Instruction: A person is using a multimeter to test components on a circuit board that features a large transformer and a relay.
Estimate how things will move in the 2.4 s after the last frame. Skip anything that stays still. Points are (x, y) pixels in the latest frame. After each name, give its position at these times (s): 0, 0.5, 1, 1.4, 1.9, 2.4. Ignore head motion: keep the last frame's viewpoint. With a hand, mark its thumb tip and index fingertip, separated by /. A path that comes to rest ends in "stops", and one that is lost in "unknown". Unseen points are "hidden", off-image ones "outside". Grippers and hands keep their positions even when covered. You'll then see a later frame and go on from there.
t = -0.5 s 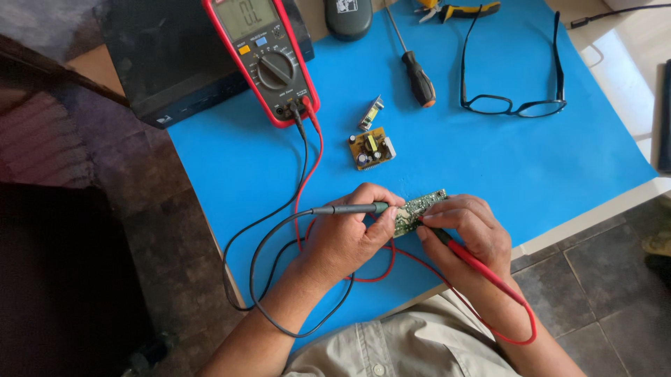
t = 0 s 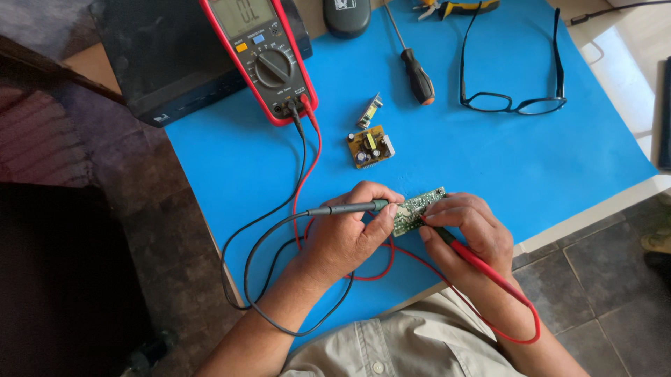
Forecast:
green circuit board: (417, 210) (417, 212) (419, 212) (424, 217) stops
black multimeter probe: (356, 207) (350, 211) (370, 236) (381, 249) (385, 252) (383, 246)
red multimeter probe: (464, 253) (471, 253) (482, 231) (487, 242) (489, 249) (490, 252)
left hand: (396, 206)/(395, 198) (389, 203)/(392, 190) (394, 213)/(397, 205) (401, 224)/(411, 230) (399, 228)/(415, 231) (402, 227)/(409, 226)
right hand: (418, 224)/(429, 221) (423, 223)/(432, 219) (449, 206)/(463, 182) (446, 215)/(450, 200) (444, 221)/(451, 211) (444, 224)/(452, 218)

